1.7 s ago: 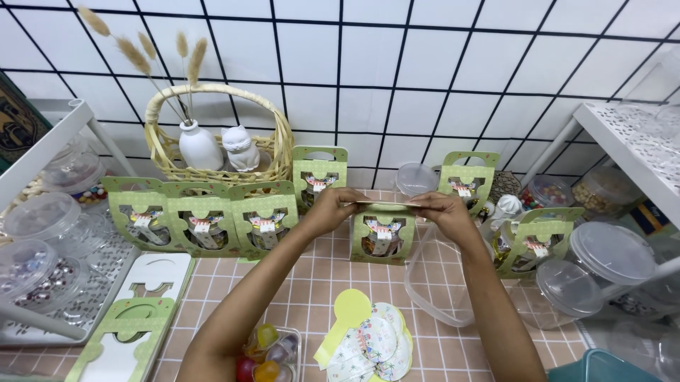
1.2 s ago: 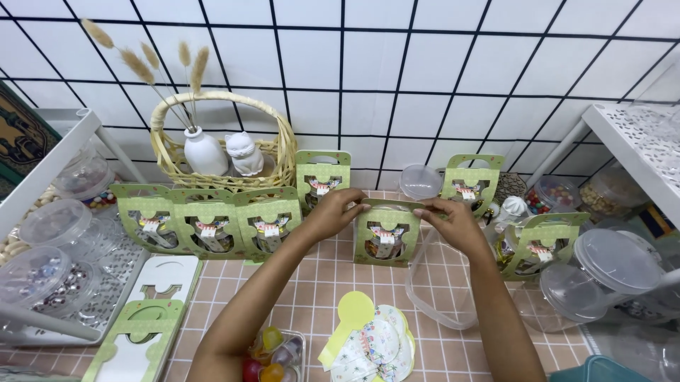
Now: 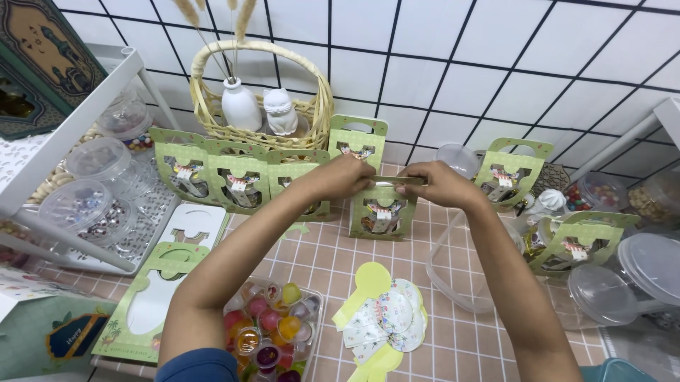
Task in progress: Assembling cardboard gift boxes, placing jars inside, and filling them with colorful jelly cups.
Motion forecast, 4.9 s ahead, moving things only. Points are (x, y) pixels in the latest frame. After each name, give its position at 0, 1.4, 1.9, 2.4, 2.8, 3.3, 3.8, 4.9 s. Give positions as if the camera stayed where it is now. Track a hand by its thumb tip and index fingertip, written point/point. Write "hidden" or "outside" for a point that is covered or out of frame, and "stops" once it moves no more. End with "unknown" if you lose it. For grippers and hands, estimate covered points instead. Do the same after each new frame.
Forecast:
green cardboard gift box: (382, 209) (244, 222) (227, 218) stops
clear plastic jar: (453, 168) (453, 168) (453, 168) (453, 168) (447, 170) (435, 180) (402, 209) (400, 209)
round translucent jar lid: (458, 160) (458, 160) (458, 160) (458, 160) (453, 155) (441, 167) (406, 202) (403, 201)
empty clear rectangular container: (462, 264) (462, 264) (462, 264) (462, 264) (462, 264) (462, 264) (462, 264) (446, 258)
left hand: (368, 187)/(370, 188) (253, 197)/(253, 201) (238, 192)/(236, 194) (340, 192)/(332, 181) (409, 214)/(412, 190) (397, 222)/(396, 196) (402, 235)/(403, 180) (380, 269)/(388, 266)
right hand: (400, 194)/(396, 190) (270, 254)/(287, 219) (251, 244)/(267, 213) (325, 241)/(330, 226) (431, 163)/(453, 147) (418, 179)/(449, 163) (392, 216)/(407, 178) (493, 235)/(487, 207)

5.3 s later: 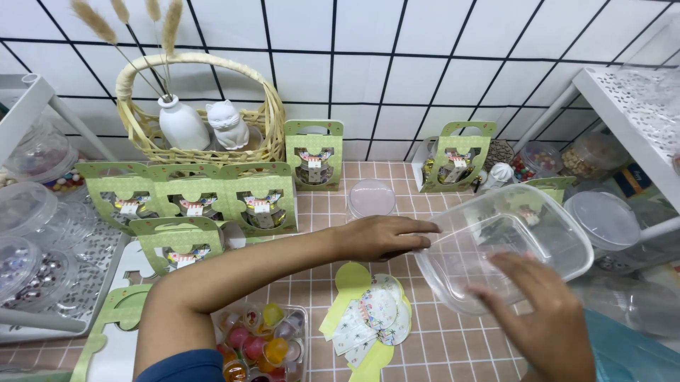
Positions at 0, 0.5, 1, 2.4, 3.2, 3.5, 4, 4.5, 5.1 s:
clear plastic jar: (371, 206) (371, 206) (371, 206) (378, 200) (379, 189) (377, 195) (364, 193) (381, 183) (371, 188)
round translucent jar lid: (372, 198) (372, 198) (372, 198) (379, 191) (404, 184) (398, 190) (390, 189) (406, 189) (395, 186)
empty clear rectangular container: (504, 248) (614, 315) hidden hidden hidden hidden hidden hidden hidden
clear tub of colorful jelly cups: (260, 346) (260, 346) (260, 346) (349, 283) (365, 272) stops
pile of floral and yellow stickers: (369, 317) (369, 317) (369, 317) (417, 304) (427, 300) stops
orange jelly cup: hidden hidden hidden (306, 297) (329, 294) stops
yellow-orange jelly cup: hidden hidden hidden (318, 307) (352, 289) stops
left hand: (414, 248)/(424, 247) (445, 249)/(471, 215) (337, 207)/(340, 189) (357, 233)/(359, 233) (373, 225)/(365, 171) (373, 225)/(370, 182) (341, 182)/(350, 177) (370, 209)/(374, 173) (367, 215)/(359, 174)
right hand: (477, 289)/(490, 255) (547, 318)/(539, 271) unknown

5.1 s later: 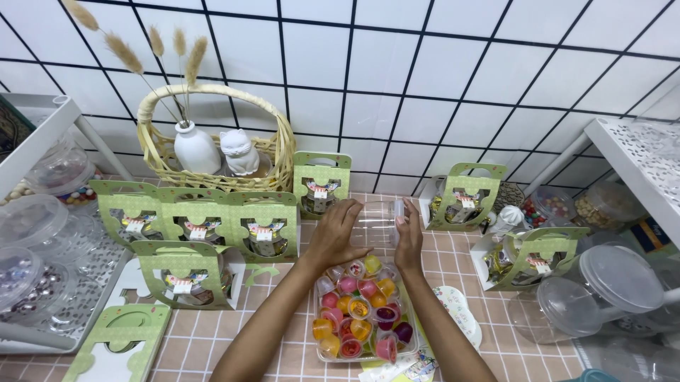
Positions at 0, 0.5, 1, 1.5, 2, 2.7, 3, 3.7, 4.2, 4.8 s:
clear plastic jar: (374, 223) (379, 224) (363, 206) (360, 215) (359, 215) (362, 215) (361, 213) (367, 216) (378, 226) (384, 234)
round translucent jar lid: (399, 222) (431, 221) (405, 226) (403, 224) (403, 224) (403, 224) (403, 224) (403, 224) hidden hidden
clear tub of colorful jelly cups: (359, 310) (359, 310) (359, 310) (365, 314) (387, 294) stops
orange jelly cup: hidden hidden hidden hidden hidden hidden (400, 271) (405, 264) (390, 235) (377, 243)
left hand: (370, 249)/(364, 206) (370, 249)/(361, 217) (358, 224)/(350, 203) (364, 245)/(337, 198) (365, 243)/(337, 199) (364, 238)/(340, 202) (365, 236)/(335, 201) (368, 240)/(344, 201) (381, 247)/(367, 207) (385, 255)/(374, 215)
right hand: (401, 216)/(405, 196) (419, 228)/(444, 205) (391, 234)/(400, 227) (387, 264)/(375, 262) (414, 251)/(403, 245) (384, 258)/(386, 255) (386, 280)/(386, 278) (412, 259)/(407, 259) (397, 238)/(397, 233) (384, 249)/(381, 243)

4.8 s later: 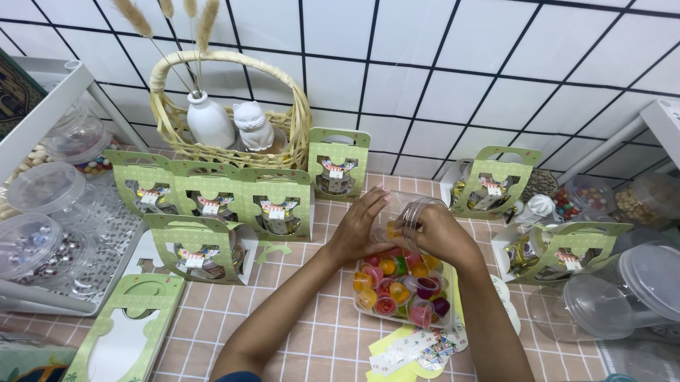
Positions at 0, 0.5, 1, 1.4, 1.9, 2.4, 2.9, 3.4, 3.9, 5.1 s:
clear plastic jar: (402, 220) (403, 219) (394, 208) (389, 202) (401, 216) (405, 220) (405, 220) (397, 208) (388, 200) (395, 213)
orange jelly cup: (394, 228) (386, 228) (379, 219) (379, 213) (386, 225) (384, 222) (384, 222) (373, 213) (368, 208) hidden
orange jelly cup: (430, 261) (430, 261) (430, 261) (429, 259) (405, 221) (391, 230) (389, 229) (388, 217) (380, 210) hidden
orange jelly cup: (362, 281) (362, 281) (362, 281) (362, 281) (362, 281) (362, 281) (362, 281) (362, 281) (365, 282) (392, 205)
left hand: (402, 241)/(393, 198) (399, 237)/(391, 195) (389, 224)/(371, 186) (390, 221)/(363, 183) (399, 234)/(384, 193) (401, 241)/(392, 199) (401, 241)/(392, 199) (397, 229)/(376, 185) (391, 220)/(363, 179) (410, 245)/(385, 192)
right hand: (401, 234)/(398, 228) (400, 241)/(389, 239) (434, 245)/(433, 240) (419, 260)/(429, 246) (408, 234)/(407, 219) (396, 235)/(391, 234) (395, 231)/(393, 229) (398, 237)/(395, 235) (369, 285)/(356, 278) (389, 209)/(387, 202)

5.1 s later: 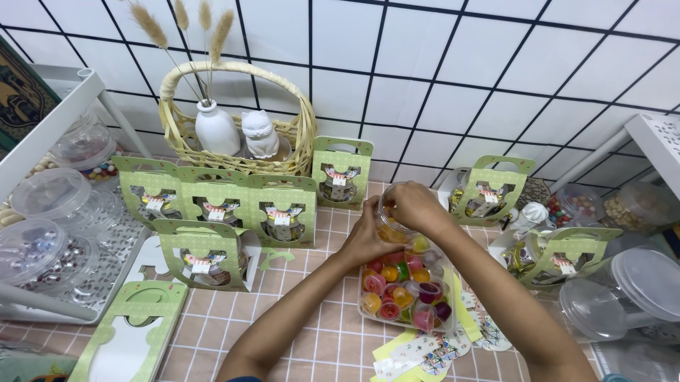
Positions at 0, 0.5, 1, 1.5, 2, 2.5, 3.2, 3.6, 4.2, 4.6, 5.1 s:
yellow-orange jelly cup: (371, 302) (371, 302) (371, 302) (371, 299) (404, 205) (389, 219) (380, 219) hidden hidden hidden hidden
orange jelly cup: (389, 274) (389, 274) (389, 274) (389, 274) (389, 274) (389, 274) (389, 274) (391, 274) (412, 220) (396, 215) (397, 229)
left hand: (410, 251)/(385, 199) (399, 251)/(386, 194) (391, 242)/(374, 193) (397, 247)/(373, 191) (396, 251)/(384, 194) (395, 253)/(386, 197) (395, 251)/(387, 203) (392, 249)/(385, 200) (392, 251)/(385, 200) (393, 255)/(393, 206) (391, 256)/(393, 209)
right hand: (389, 216)/(387, 209) (390, 210)/(386, 214) (391, 258)/(378, 250) (378, 304)/(355, 293) (400, 216)/(398, 203) (385, 220)/(385, 215) (396, 242)/(392, 242) (407, 277)/(401, 275) (416, 232)/(411, 220) (403, 220)/(395, 211) (401, 219)/(398, 220)

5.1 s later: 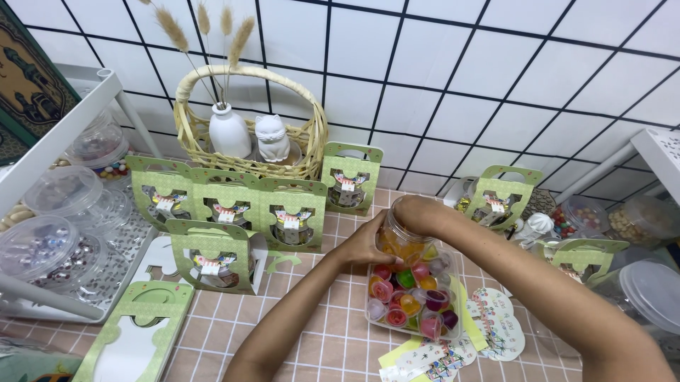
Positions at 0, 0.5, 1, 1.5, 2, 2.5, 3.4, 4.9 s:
orange jelly cup: (404, 236) (403, 231) (403, 230) (405, 229) (404, 232) (403, 233) (401, 227) (405, 222)
right hand: (408, 226)/(405, 227) (411, 229)/(408, 225) (409, 227)/(403, 227) (412, 227)/(407, 231) (412, 226)/(405, 232) (409, 231)/(410, 237) (422, 222)/(427, 228) (412, 225)/(411, 215)

